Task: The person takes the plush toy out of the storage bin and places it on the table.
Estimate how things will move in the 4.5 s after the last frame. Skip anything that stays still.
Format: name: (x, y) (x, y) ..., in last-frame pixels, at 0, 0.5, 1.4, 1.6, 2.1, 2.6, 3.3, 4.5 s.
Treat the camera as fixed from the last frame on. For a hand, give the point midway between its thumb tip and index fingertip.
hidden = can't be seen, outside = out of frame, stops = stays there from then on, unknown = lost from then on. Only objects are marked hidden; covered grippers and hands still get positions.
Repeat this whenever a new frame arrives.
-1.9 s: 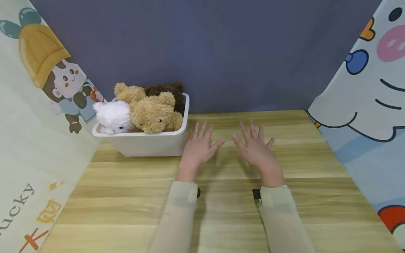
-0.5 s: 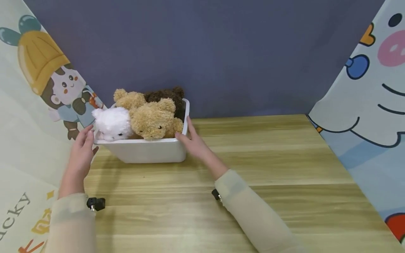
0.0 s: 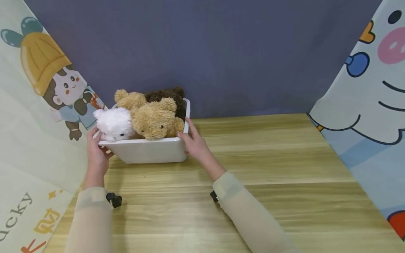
white plastic storage bin: (146, 139) (150, 140) (160, 141) stops
tan teddy bear: (158, 122) (158, 122) (158, 122) (158, 122) (158, 122) (158, 122) (167, 124) (173, 120)
left hand: (97, 129) (102, 130) (112, 132) (111, 131) (111, 132) (121, 134) stops
right hand: (183, 123) (189, 124) (201, 124) (201, 124) (201, 124) (187, 101) (169, 114) (173, 105)

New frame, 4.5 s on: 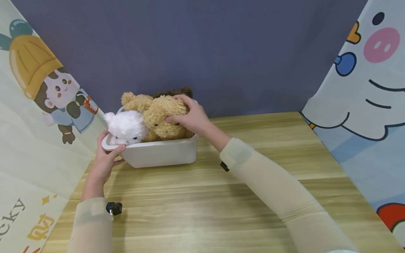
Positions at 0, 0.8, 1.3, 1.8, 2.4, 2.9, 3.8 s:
tan teddy bear: (167, 122) (168, 115) (178, 103) (192, 93) (213, 79) (237, 86) (219, 113)
right hand: (168, 106) (172, 94) (190, 76) (216, 65) (245, 54) (256, 61) (223, 98)

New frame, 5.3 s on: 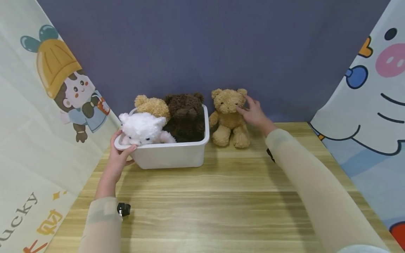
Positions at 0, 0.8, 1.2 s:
right hand: (243, 99) (232, 79) (211, 75)

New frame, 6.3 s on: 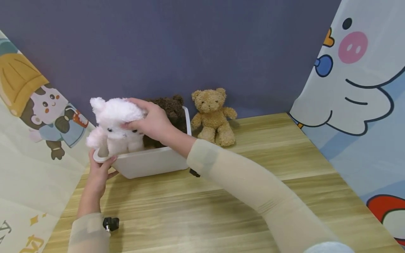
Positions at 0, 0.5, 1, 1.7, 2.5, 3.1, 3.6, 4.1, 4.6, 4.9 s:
white plush toy: (119, 129) (137, 120) (159, 120) (229, 109) (255, 123) (262, 117) (257, 119) (247, 124) (246, 120) (249, 122)
right hand: (123, 112) (156, 106) (196, 123) (265, 122) (279, 132) (281, 121) (270, 114) (250, 120) (255, 106) (253, 110)

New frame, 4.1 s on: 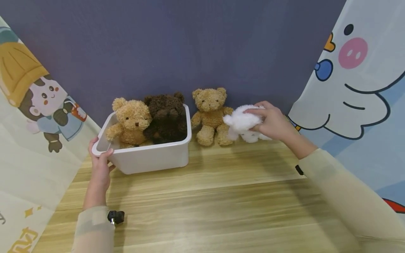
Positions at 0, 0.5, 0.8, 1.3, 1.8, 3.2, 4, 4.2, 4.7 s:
white plush toy: (247, 124) (244, 120) (246, 122) (256, 121) (255, 116) (249, 112) (252, 110) stops
right hand: (250, 121) (255, 106) (253, 111) (263, 108) (264, 103) (260, 94) (237, 71) (227, 70) (205, 70)

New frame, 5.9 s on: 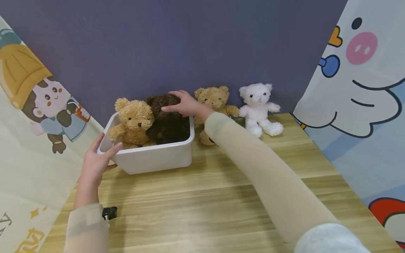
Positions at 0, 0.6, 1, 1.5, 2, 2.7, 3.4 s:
dark brown teddy bear: (168, 119) (167, 122) (165, 123) (160, 124) (160, 121) (171, 102) (195, 91)
right hand: (167, 99) (164, 106) (163, 109) (154, 111) (154, 104) (171, 75) (215, 61)

